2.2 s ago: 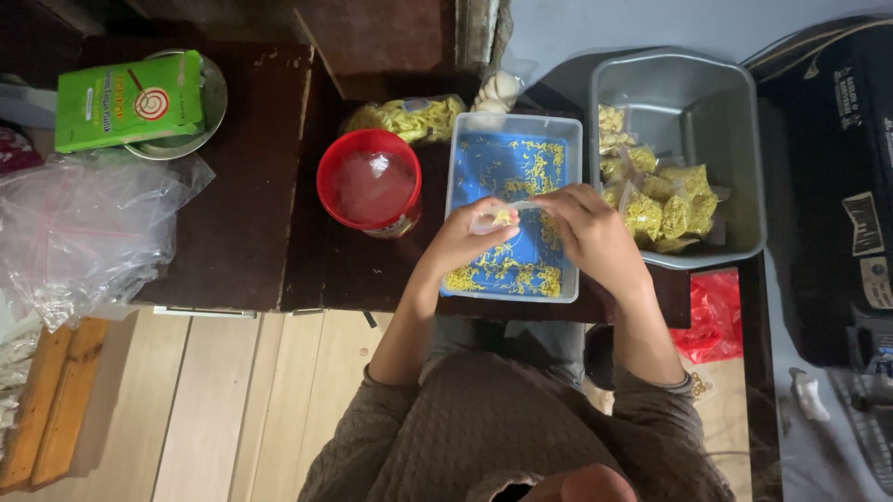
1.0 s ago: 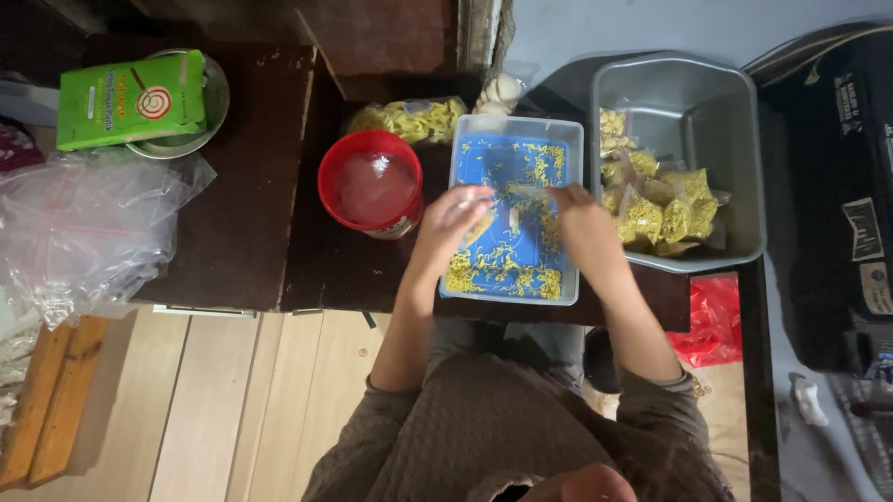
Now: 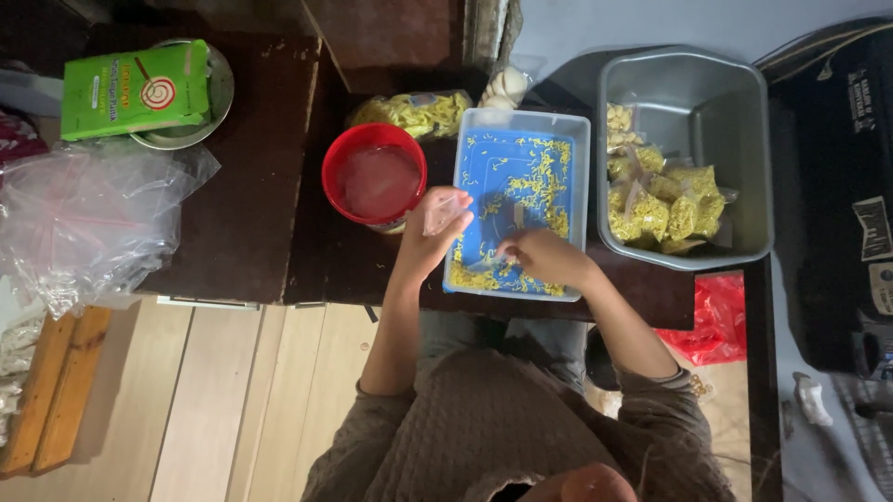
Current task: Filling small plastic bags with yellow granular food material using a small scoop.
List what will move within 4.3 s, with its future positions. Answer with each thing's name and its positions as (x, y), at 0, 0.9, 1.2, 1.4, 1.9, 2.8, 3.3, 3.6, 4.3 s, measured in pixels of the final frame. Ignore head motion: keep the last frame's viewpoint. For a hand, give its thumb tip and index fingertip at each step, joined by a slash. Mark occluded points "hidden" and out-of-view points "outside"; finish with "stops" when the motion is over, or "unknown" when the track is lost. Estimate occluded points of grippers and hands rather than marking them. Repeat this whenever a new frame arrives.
small clear plastic bag: (445, 219) (498, 227) (483, 223) (478, 230) (478, 218) (503, 232) (474, 226) (456, 222) (477, 219)
clear plastic spoon: (490, 261) (531, 212) (535, 204) (513, 241) (492, 264) (535, 220) (543, 201) (502, 234) (532, 228)
left hand: (477, 215)/(467, 194) (524, 242)/(521, 220) (508, 227)/(508, 210) (490, 209)/(501, 209) (504, 226)/(501, 201) (525, 251)/(521, 230) (500, 225)/(496, 203) (470, 206)/(465, 190) (505, 225)/(500, 203)
right hand: (515, 251)/(500, 255) (582, 214)/(546, 209) (580, 207)/(557, 196) (543, 234)/(529, 231) (518, 258)/(504, 254) (579, 216)/(551, 215) (593, 204)/(570, 195) (531, 234)/(510, 234) (568, 227)/(551, 220)

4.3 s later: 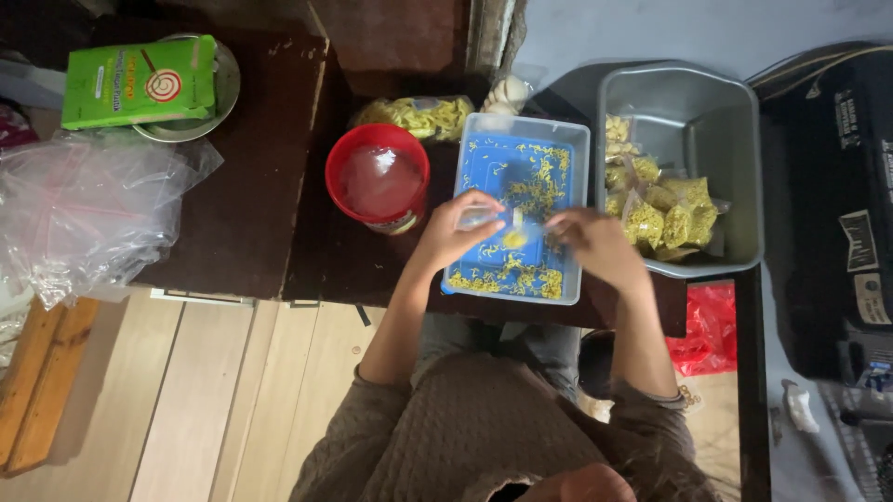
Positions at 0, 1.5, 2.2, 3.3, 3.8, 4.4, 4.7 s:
small clear plastic bag: (477, 220) (478, 215) (474, 212) (496, 233) (466, 222) (464, 217) (489, 232)
clear plastic spoon: (530, 231) (549, 250) (487, 270) (526, 219) (500, 246) (517, 243) (553, 209)
left hand: (505, 227)/(500, 205) (500, 220)/(502, 199) (500, 218)/(497, 196) (520, 253)/(521, 229) (479, 206)/(476, 187) (494, 224)/(488, 202) (516, 245)/(514, 226)
right hand: (566, 231)/(549, 224) (569, 248)/(572, 254) (515, 271)/(502, 263) (562, 221)/(539, 214) (524, 242)/(509, 248) (544, 238)/(535, 231) (597, 210)/(581, 205)

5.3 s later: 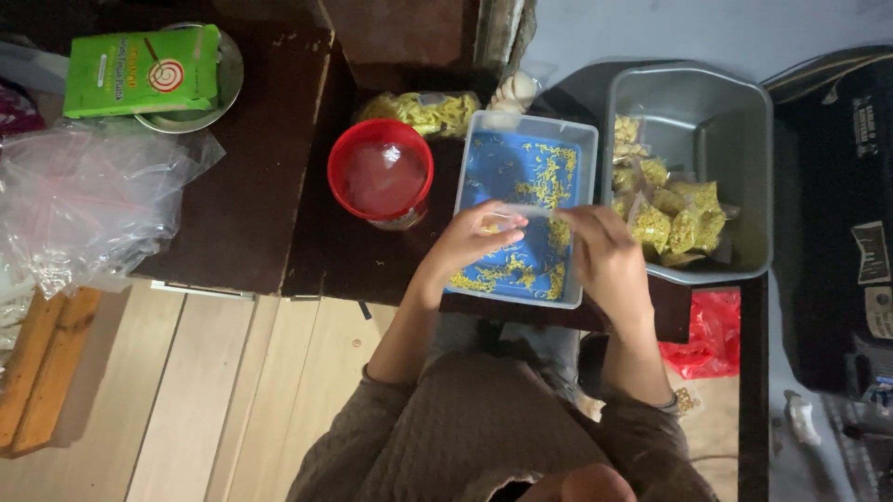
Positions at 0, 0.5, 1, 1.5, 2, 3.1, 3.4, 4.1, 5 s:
clear plastic tub with blue base: (523, 208) (523, 208) (523, 208) (523, 208) (523, 208) (537, 190) (544, 190) (537, 196) (523, 206)
small clear plastic bag: (500, 224) (466, 236) (456, 206) (512, 215) (481, 199) (469, 226) (470, 232) (471, 231) (442, 224)
clear plastic spoon: (530, 212) (478, 265) (499, 255) (539, 212) (564, 149) (563, 166) (574, 170) (564, 172) (551, 251)
left hand: (521, 238)/(521, 217) (472, 209)/(473, 197) (488, 215)/(482, 191) (532, 232)/(528, 207) (508, 200)/(500, 181) (499, 217)/(492, 205) (502, 228)/(495, 214) (504, 226)/(498, 212) (463, 211)/(459, 193)
right hand: (589, 228)/(559, 214) (507, 267)/(490, 263) (529, 247)/(516, 243) (581, 216)/(551, 207) (598, 165)/(585, 152) (605, 205)/(588, 182) (612, 214)/(597, 191) (604, 214)/(588, 194) (574, 246)/(567, 244)

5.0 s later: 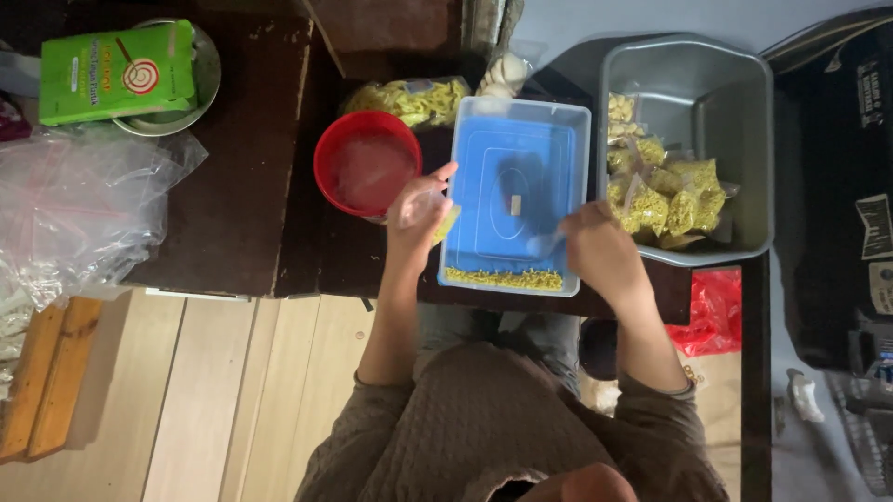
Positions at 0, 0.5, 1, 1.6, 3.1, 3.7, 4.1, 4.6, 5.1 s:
small clear plastic bag: (434, 218) (428, 214) (491, 223) (492, 219) (503, 232) (479, 222) (464, 228) (456, 223) (489, 228)
clear plastic spoon: (547, 240) (494, 260) (552, 221) (529, 210) (546, 221) (554, 218) (500, 264) (494, 258) (559, 210)
left hand: (454, 204)/(449, 185) (455, 213)/(450, 200) (511, 243)/(510, 217) (516, 234)/(508, 207) (519, 248)/(513, 222) (510, 227)/(506, 208) (480, 210)/(478, 196) (474, 207)/(468, 195) (522, 242)/(515, 225)
right hand: (571, 234)/(563, 232) (521, 256)/(514, 251) (588, 218)/(577, 210) (574, 209)/(547, 205) (590, 224)/(572, 213) (593, 224)/(581, 219) (530, 261)/(520, 255) (524, 250)/(509, 242) (608, 215)/(589, 209)

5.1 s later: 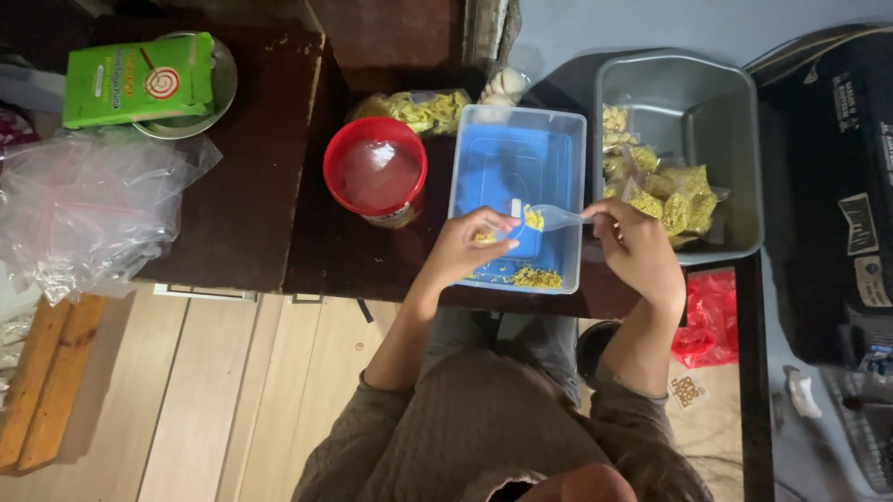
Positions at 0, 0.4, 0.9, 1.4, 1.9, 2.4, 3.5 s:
small clear plastic bag: (487, 234) (496, 234) (487, 239) (464, 238) (442, 242) (461, 241) (471, 241)
clear plastic spoon: (555, 218) (524, 222) (519, 229) (533, 214) (488, 269) (528, 243) (544, 252)
left hand: (519, 248)/(512, 232) (520, 250)/(512, 234) (512, 251)/(504, 228) (488, 238)/(485, 222) (451, 226)/(447, 211) (495, 250)/(489, 232) (481, 227)/(483, 206)
right hand: (603, 222)/(584, 216) (566, 220)/(543, 214) (570, 231)/(545, 226) (575, 222)/(562, 219) (506, 266)/(499, 263) (568, 250)/(554, 242) (574, 238)/(568, 243)

